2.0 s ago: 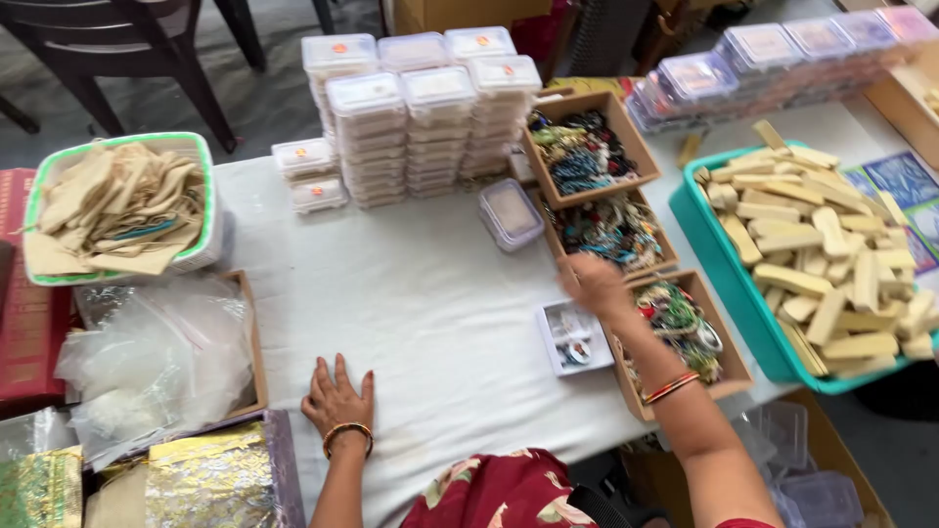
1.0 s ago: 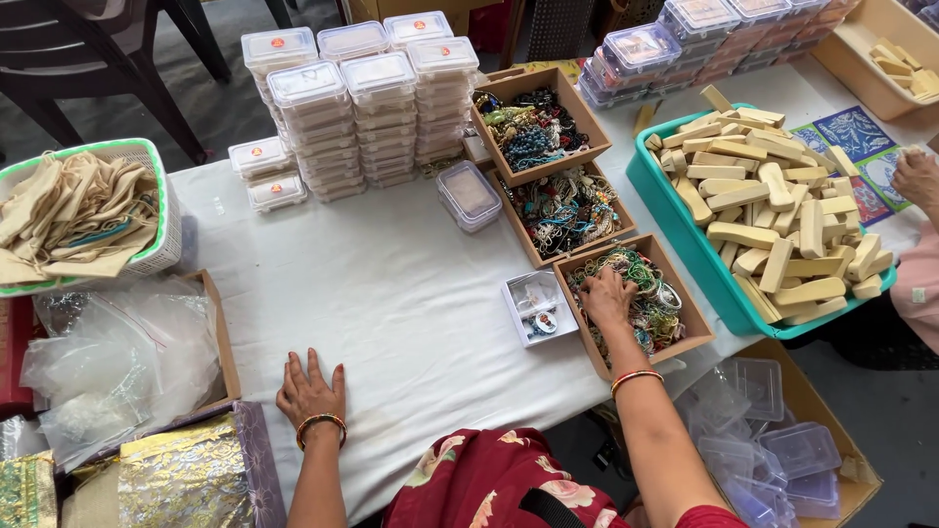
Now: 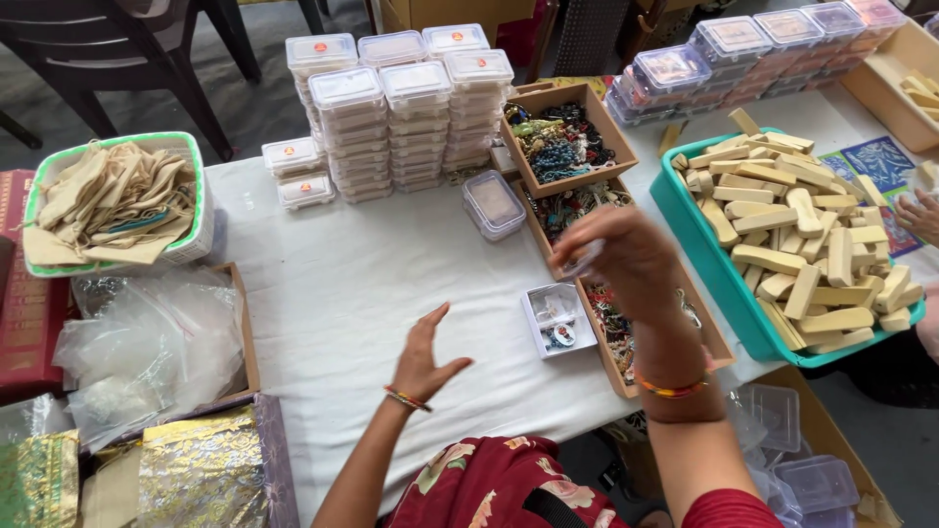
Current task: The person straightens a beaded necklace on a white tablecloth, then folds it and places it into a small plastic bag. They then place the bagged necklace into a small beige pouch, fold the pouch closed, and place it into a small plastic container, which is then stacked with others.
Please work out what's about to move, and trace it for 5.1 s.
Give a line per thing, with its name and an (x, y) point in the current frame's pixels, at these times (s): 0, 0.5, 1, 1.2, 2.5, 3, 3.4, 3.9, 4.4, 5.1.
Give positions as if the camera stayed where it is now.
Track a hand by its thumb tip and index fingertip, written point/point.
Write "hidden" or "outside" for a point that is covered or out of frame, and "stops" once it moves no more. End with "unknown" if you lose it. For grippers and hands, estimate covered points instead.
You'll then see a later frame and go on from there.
dark beaded necklace: (575, 268) (450, 310) (424, 322) (425, 321) (419, 325) (426, 325) (445, 320) (408, 332) (441, 331) (394, 329)
left hand: (473, 361)/(446, 305) (391, 367)/(380, 378) (360, 372)/(316, 351) (339, 380)/(333, 356) (351, 362)/(314, 339) (351, 366)/(320, 336) (351, 365)/(310, 342) stops
right hand: (583, 253)/(582, 238) (538, 229)/(536, 226) (508, 297)/(491, 276) (508, 292)/(494, 287) (435, 313)/(447, 280) (472, 307)/(481, 278) (394, 359)/(390, 323) (403, 330)/(411, 290) (457, 342)/(454, 311) (420, 314)/(416, 294)

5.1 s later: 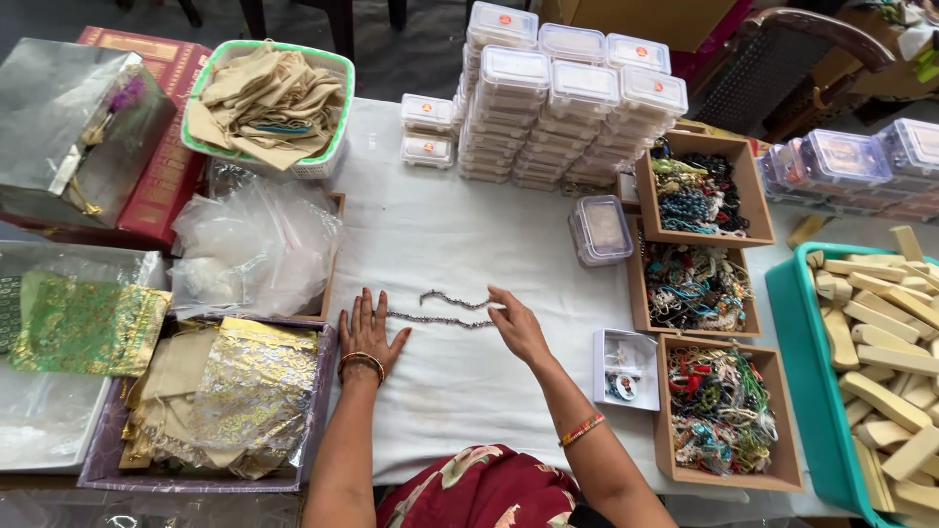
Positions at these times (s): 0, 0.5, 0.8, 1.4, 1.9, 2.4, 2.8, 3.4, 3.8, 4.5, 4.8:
dark beaded necklace: (458, 312) (473, 313) (470, 312) (471, 315) (476, 318) (465, 317) (465, 318) (463, 317) (463, 320) stops
left hand: (408, 328)/(381, 290) (430, 306)/(420, 294) (410, 304)/(409, 294) (403, 305)/(400, 300) (416, 311)/(408, 307) (393, 311)/(392, 307) (395, 312)/(394, 307) (389, 313)/(385, 310) (411, 333)/(398, 296) (414, 346)/(393, 306) (412, 344)/(392, 304)
right hand: (489, 308)/(490, 287) (526, 333)/(519, 316) (538, 336)/(527, 325) (533, 329)/(539, 321) (533, 330)/(535, 322) (531, 331)/(535, 322) (530, 334)/(534, 329) (530, 333)/(534, 329) (508, 342)/(522, 313) (494, 331)/(514, 295) (511, 336)/(525, 299)

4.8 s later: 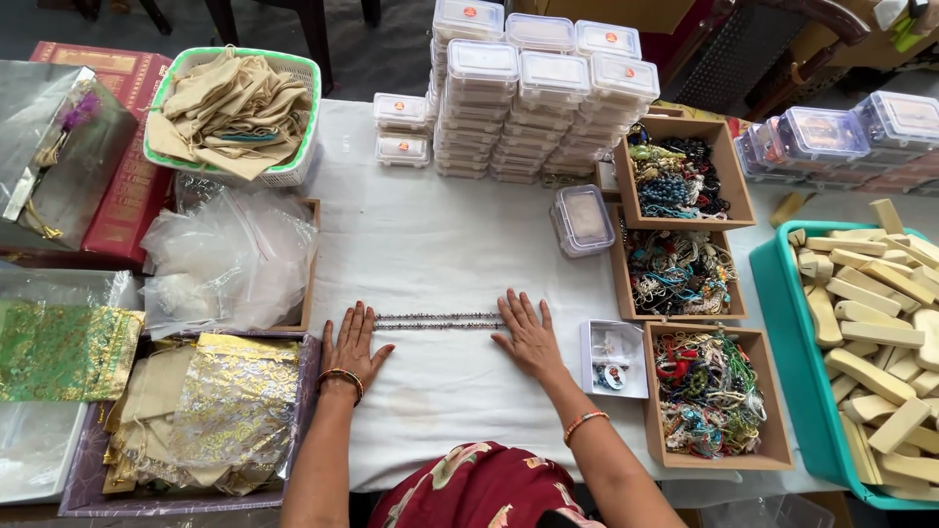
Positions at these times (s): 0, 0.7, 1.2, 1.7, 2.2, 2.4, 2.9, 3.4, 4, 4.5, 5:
left hand: (392, 345)/(369, 307) (393, 345)/(367, 306) (390, 348)/(364, 308) (499, 346)/(480, 297) (434, 344)/(414, 302) (396, 340)/(368, 305) stops
right hand: (493, 332)/(504, 294) (510, 315)/(521, 291) (495, 327)/(510, 293) (497, 338)/(506, 302) (499, 338)/(503, 304) (498, 339)/(504, 305) (476, 322)/(495, 287) (477, 341)/(482, 304) (469, 336)/(476, 300) (431, 338)/(439, 298) (451, 330)/(468, 290)

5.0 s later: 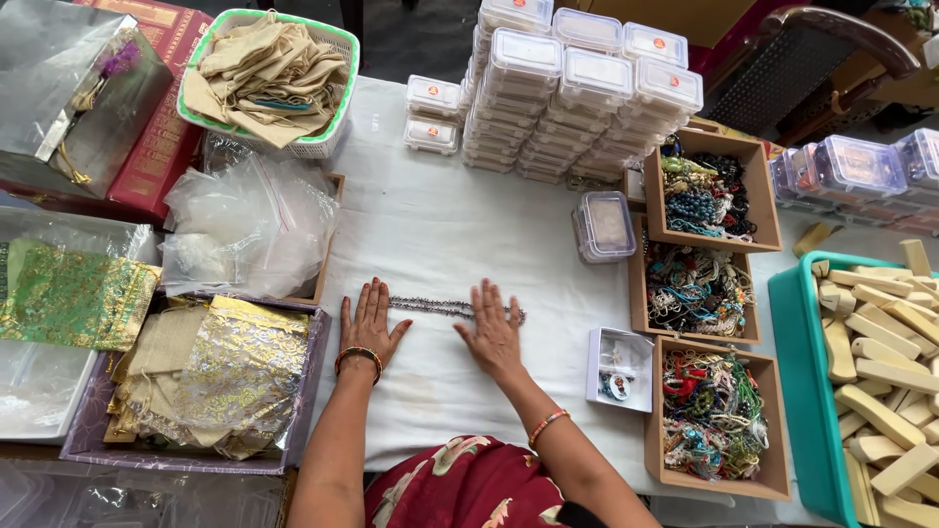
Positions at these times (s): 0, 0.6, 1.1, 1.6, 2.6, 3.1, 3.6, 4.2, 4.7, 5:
dark beaded necklace: (437, 307) (436, 309) (450, 311) (454, 326) (462, 315) (455, 313) stops
left hand: (409, 323)/(384, 284) (407, 323)/(381, 285) (393, 312)/(381, 284) (377, 317)/(384, 313) (404, 304)/(401, 277) stops
right hand: (459, 320)/(481, 283) (457, 319)/(479, 283) (514, 319)/(524, 297) (524, 335)/(522, 327) (529, 309)/(539, 288) (479, 325)/(483, 293) (469, 332)/(479, 297) (469, 329)/(482, 294) (449, 329)/(471, 291) (453, 343)/(461, 305)

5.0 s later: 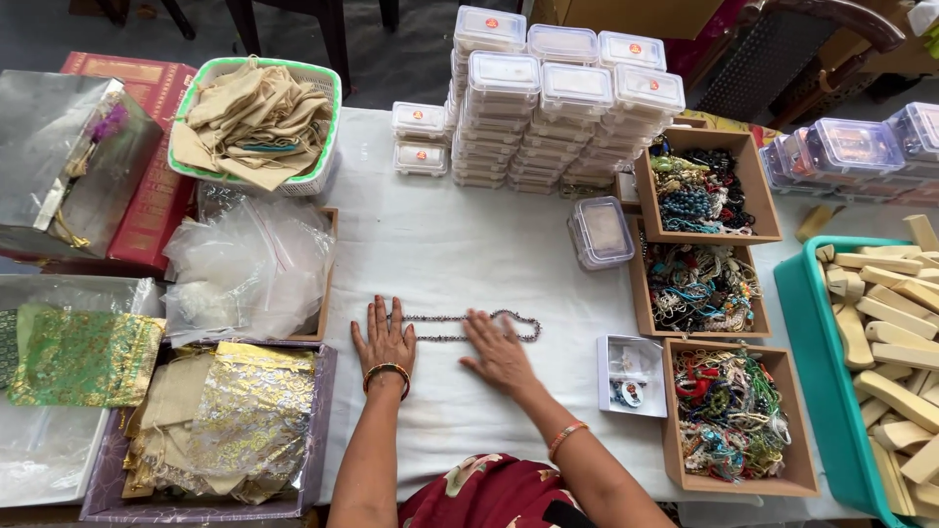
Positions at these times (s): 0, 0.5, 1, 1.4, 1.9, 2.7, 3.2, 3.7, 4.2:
dark beaded necklace: (452, 329) (453, 330) (465, 331) (466, 335) (504, 354) (493, 360) (507, 356) (476, 327) (492, 343)
left hand: (411, 327)/(396, 298) (410, 329)/(394, 299) (410, 331)/(395, 303) (408, 342)/(403, 337) (467, 304)/(472, 321) (481, 322)/(490, 320) (500, 332)/(498, 353) (459, 303)/(465, 293) (482, 322)/(496, 326)
right hand: (458, 359)/(463, 320) (463, 354)/(478, 311) (518, 339)/(535, 307) (533, 346)/(520, 344) (487, 333)/(483, 322) (488, 340)/(498, 325) (508, 348)/(518, 334) (494, 345)/(496, 340) (502, 323)/(500, 316)

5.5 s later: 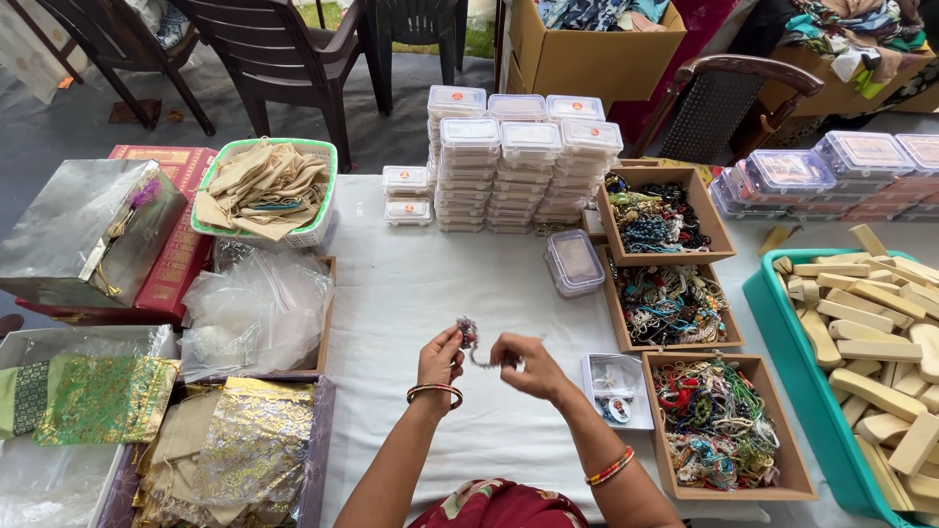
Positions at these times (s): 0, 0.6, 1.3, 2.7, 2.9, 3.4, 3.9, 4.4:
dark beaded necklace: (469, 339) (482, 349) (462, 328) (467, 335) (475, 358) (475, 350) stops
left hand: (459, 333)/(465, 324) (476, 346)/(485, 343) (461, 330)/(464, 323) (466, 337)/(472, 343) (468, 345)/(479, 355) (467, 351)/(473, 356) (465, 350)/(466, 333) (465, 345)/(474, 339)
right hand: (500, 360)/(499, 355) (490, 339)/(490, 331) (465, 375)/(471, 370) (476, 369)/(466, 365) (486, 343)/(482, 339) (483, 353)/(478, 334) (476, 350)/(470, 332) (490, 341)/(484, 335)

